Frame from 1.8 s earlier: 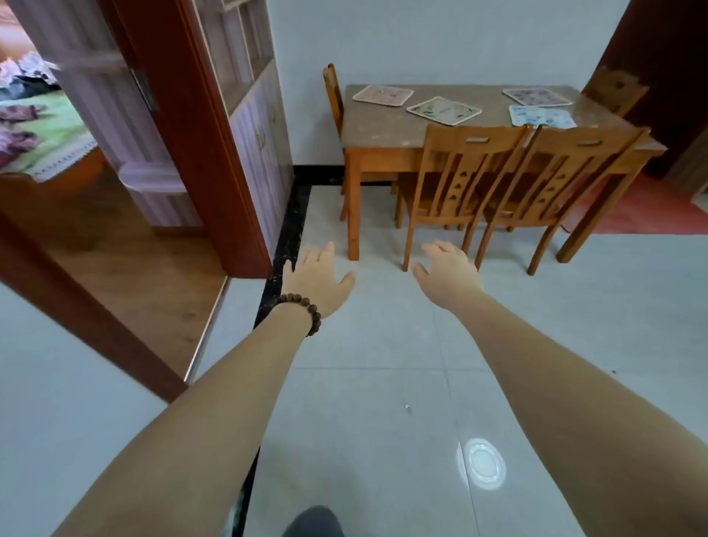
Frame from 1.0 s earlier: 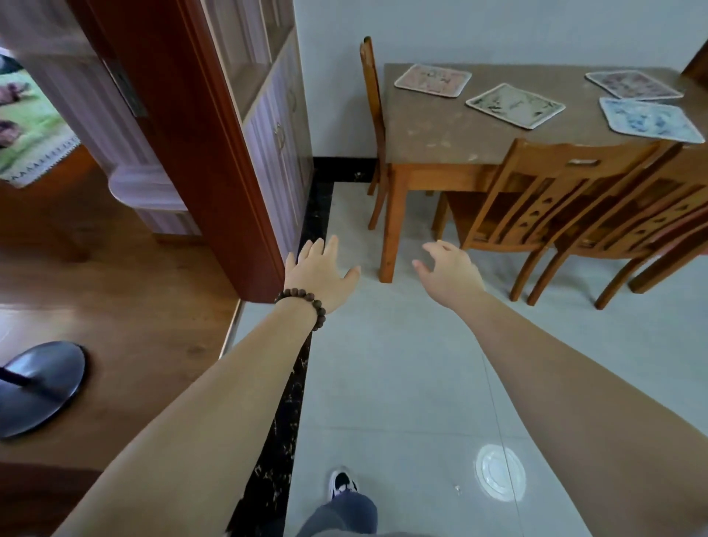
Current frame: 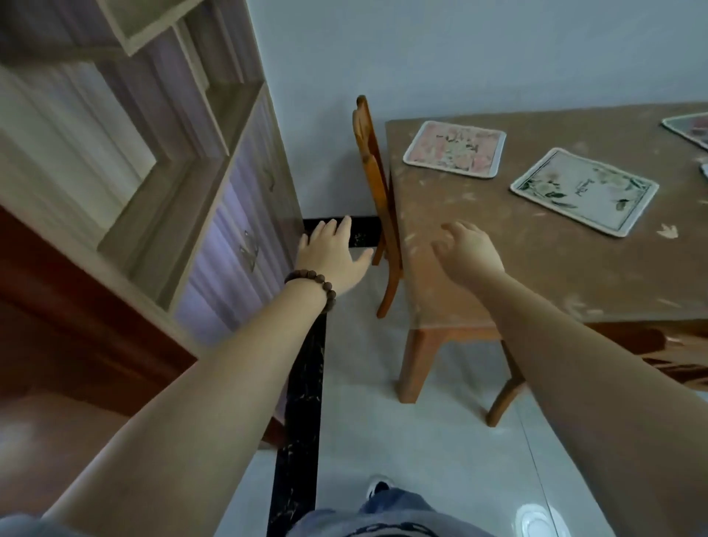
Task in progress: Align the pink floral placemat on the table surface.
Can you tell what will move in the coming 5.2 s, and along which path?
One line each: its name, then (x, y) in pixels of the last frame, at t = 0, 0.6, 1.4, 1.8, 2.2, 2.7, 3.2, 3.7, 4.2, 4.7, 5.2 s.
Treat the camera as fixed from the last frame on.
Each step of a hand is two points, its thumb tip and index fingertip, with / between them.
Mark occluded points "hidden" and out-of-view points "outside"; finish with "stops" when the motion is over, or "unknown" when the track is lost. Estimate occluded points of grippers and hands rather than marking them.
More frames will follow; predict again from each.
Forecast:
pink floral placemat: (455, 148) (455, 148) (455, 148) (453, 146) (454, 156) (456, 165) (462, 168) (460, 164) (460, 171) (464, 172) (471, 172)
left hand: (368, 245)/(345, 213) (424, 152)/(417, 132) (442, 123)/(445, 112) (437, 131)/(440, 117) (437, 135)/(440, 120) (430, 143)/(437, 131) (451, 145)/(467, 135) (431, 153)/(443, 140) (419, 162)/(431, 141) (422, 155)/(439, 134) (444, 143)/(461, 133)
right hand: (435, 241)/(442, 229) (466, 165)/(479, 161) (473, 135)/(488, 135) (469, 145)/(483, 145) (474, 152)/(488, 151) (471, 157)/(490, 161) (449, 166)/(469, 172) (462, 160)/(482, 162) (493, 156)/(511, 157) (485, 167)/(507, 173) (454, 171)/(477, 182)

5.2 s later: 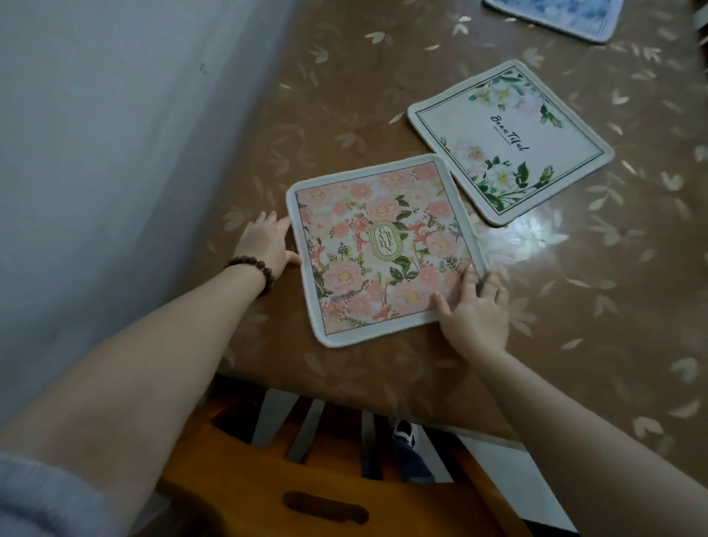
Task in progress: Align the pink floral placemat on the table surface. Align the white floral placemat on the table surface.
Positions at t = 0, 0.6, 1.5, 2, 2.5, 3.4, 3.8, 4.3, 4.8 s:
pink floral placemat: (385, 241) (376, 246) (376, 285) (365, 307) (404, 295) stops
left hand: (303, 255)/(288, 212) (336, 278)/(291, 233) (333, 329)/(304, 275) (324, 360)/(292, 300) (370, 342)/(345, 292) (691, 418)/(668, 350) outside outside outside
right hand: (437, 288)/(473, 263) (408, 282)/(450, 245) (395, 340)/(437, 299) (385, 367)/(429, 320) (442, 354)/(474, 319) outside outside outside outside

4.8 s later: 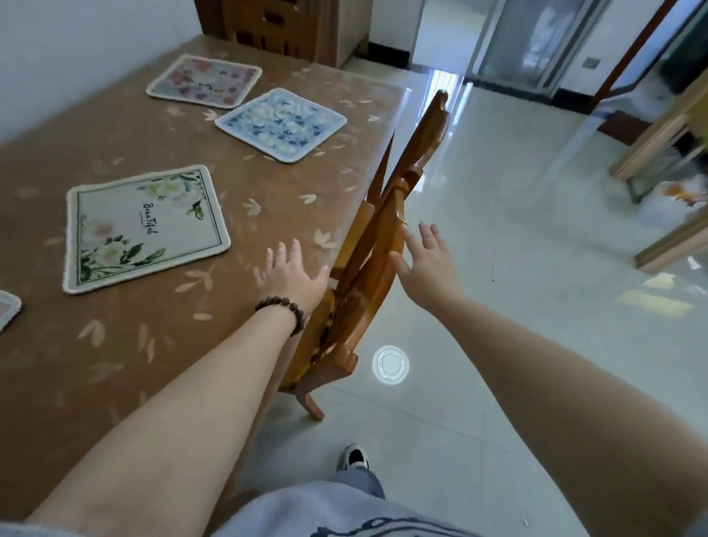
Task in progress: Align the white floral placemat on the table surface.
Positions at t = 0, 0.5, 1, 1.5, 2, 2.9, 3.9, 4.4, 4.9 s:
white floral placemat: (146, 225) (146, 225) (146, 225) (146, 225) (152, 220) (160, 232) (213, 246) (211, 251) (212, 256)
left hand: (324, 263)/(293, 237) (254, 242)/(212, 232) (246, 246)/(199, 256) (215, 257)/(165, 263) (141, 256)/(83, 264) (179, 274)/(131, 295) (272, 278)/(256, 292) (194, 287)/(137, 287) (190, 287)/(140, 294)
right hand: (390, 249)/(406, 222) (312, 205)/(307, 181) (274, 198)/(259, 184) (236, 232)/(218, 218) (205, 252)/(191, 235) (237, 235)/(217, 229) (266, 237)/(251, 224) (246, 259)/(250, 220) (250, 260)/(244, 222)

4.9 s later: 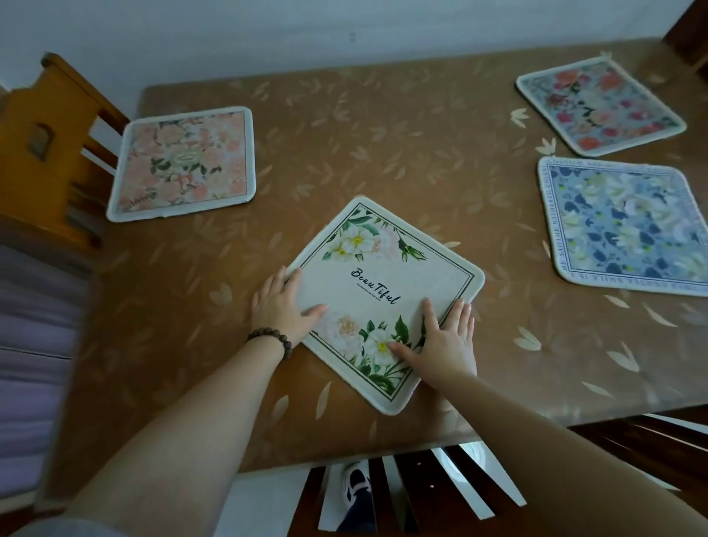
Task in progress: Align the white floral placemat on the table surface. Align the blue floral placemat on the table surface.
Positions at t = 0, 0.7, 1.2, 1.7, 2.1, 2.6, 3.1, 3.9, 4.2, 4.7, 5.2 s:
white floral placemat: (374, 290) (389, 325) (397, 335) (402, 334) (399, 337) (397, 340) stops
left hand: (326, 302)/(298, 267) (355, 390)/(306, 348) (374, 431)/(319, 376) (374, 439)/(329, 374) (373, 444)/(333, 379) (373, 443)/(331, 386) (444, 391)/(405, 341) outside/(643, 316) outside/(676, 324) (685, 323)/(617, 283) (622, 285)/(568, 247)
right hand: (389, 338)/(432, 293) (428, 385)/(443, 327) (446, 407)/(462, 330) (453, 430)/(483, 349) (452, 435)/(473, 362) (461, 428)/(485, 361) (541, 374)/(582, 324) outside outside outside (697, 286)/outside

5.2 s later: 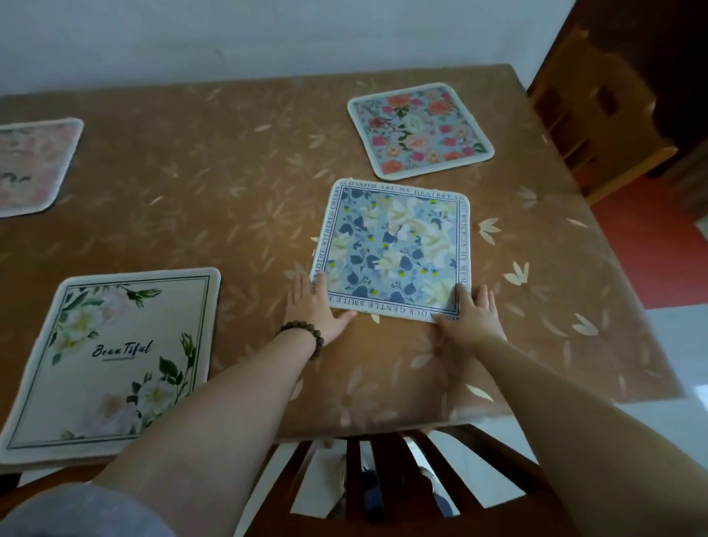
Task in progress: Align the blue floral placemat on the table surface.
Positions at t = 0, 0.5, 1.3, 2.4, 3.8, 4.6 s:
blue floral placemat with lettered border: (395, 247) (391, 253) (395, 250) (364, 274) (390, 331) (395, 334)
left hand: (356, 308)/(320, 268) (357, 320)/(322, 276) (331, 286)/(313, 258) (344, 334)/(303, 309) (359, 431)/(312, 362) (388, 405)/(340, 345)
right hand: (435, 312)/(461, 280) (422, 319)/(446, 290) (425, 321)/(447, 287) (427, 307)/(447, 275) (440, 419)/(479, 363) (460, 402)/(512, 349)

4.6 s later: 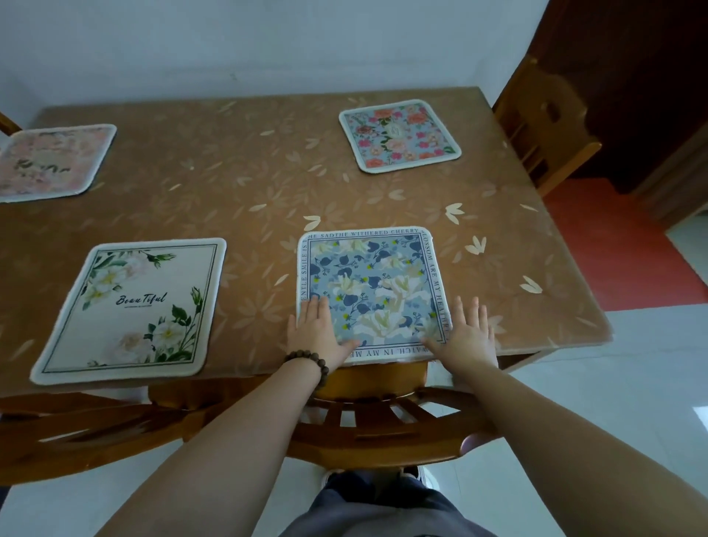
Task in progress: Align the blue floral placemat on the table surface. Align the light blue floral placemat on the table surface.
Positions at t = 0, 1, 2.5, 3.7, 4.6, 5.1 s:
light blue placemat with red and pink flowers: (398, 135) (398, 135) (398, 135) (397, 133) (400, 142) (390, 151)
left hand: (361, 335)/(323, 290) (662, 303)/(622, 257) (487, 138)/(448, 139) (443, 152)/(425, 166) (445, 145)/(425, 176) (447, 140)/(424, 161)
right hand: (419, 333)/(462, 291) outside (501, 97)/(490, 88) (420, 123)/(402, 114) (426, 132)/(404, 121) (391, 129)/(369, 122)

